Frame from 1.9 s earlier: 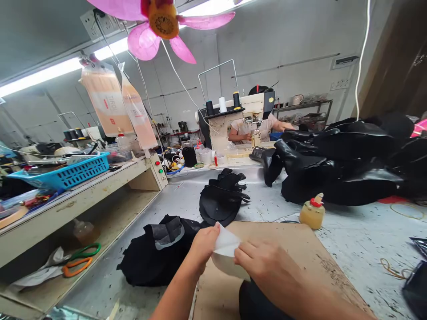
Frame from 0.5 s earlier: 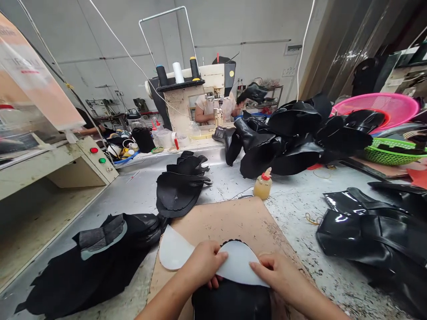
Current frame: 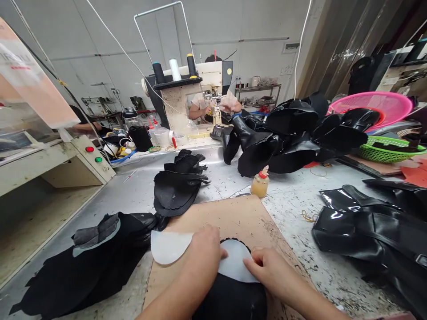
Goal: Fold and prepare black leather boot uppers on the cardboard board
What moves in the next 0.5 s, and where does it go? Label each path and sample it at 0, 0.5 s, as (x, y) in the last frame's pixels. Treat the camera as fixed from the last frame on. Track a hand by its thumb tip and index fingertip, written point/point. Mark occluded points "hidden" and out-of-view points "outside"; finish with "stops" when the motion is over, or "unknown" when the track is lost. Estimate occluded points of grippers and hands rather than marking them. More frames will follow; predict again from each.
black leather boot upper: (232, 296) (243, 303)
white half-moon reinforcement piece: (236, 261) (250, 268)
left hand: (225, 253)/(222, 247) (250, 268)/(240, 262)
right hand: (246, 260)/(259, 270) (276, 282)/(265, 285)

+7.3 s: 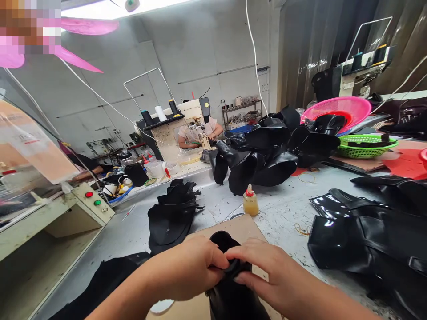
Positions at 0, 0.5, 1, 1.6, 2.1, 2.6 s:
black leather boot upper: (232, 284) (234, 275) (235, 282) (233, 287) (234, 280) (232, 282)
left hand: (215, 276)/(210, 288) (229, 302)/(224, 300) (227, 292)/(237, 280) (231, 284)/(225, 290) (236, 295)/(229, 300) (229, 287)/(220, 296)
right hand: (240, 279)/(220, 262) (241, 280)/(221, 249) (250, 282)/(252, 274) (251, 276)/(253, 274) (243, 263)/(243, 275) (245, 263)/(253, 279)

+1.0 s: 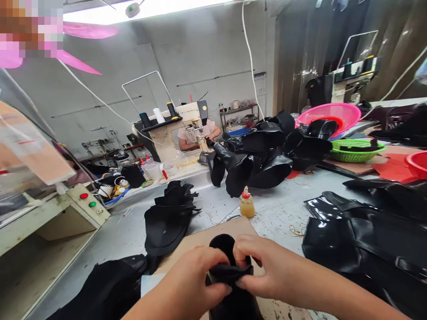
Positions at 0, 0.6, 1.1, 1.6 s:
left hand: (223, 293)/(233, 281) (228, 285)/(221, 291) (232, 295)/(225, 301) (225, 288)/(216, 296)
right hand: (246, 283)/(248, 274) (247, 277)/(248, 275) (239, 263)/(239, 276) (240, 263)/(249, 279)

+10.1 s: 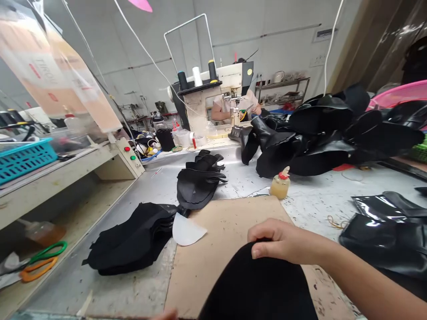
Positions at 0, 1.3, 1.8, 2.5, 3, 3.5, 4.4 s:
black leather boot upper: (259, 286) (212, 296) outside (227, 301) (228, 303) (238, 307) outside
right hand: (243, 255)/(261, 257) (244, 268)/(243, 281) (218, 306)/(208, 308) (254, 293)/(243, 275) (262, 281)/(256, 289) (251, 279)/(238, 270) (262, 308)/outside

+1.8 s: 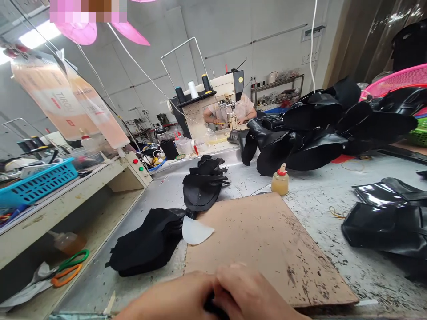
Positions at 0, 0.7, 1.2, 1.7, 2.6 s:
black leather boot upper: (213, 308) (234, 288) (235, 289) (245, 292) (256, 305)
left hand: outside/(233, 306) (224, 287)/(230, 291) (225, 287)/(233, 288) (222, 295)/(236, 306) (231, 297)/(226, 300)
right hand: (227, 292)/(218, 294) (259, 281)/(248, 267) (266, 270)/(260, 277) (256, 269)/(243, 262) (264, 289)/(264, 304)

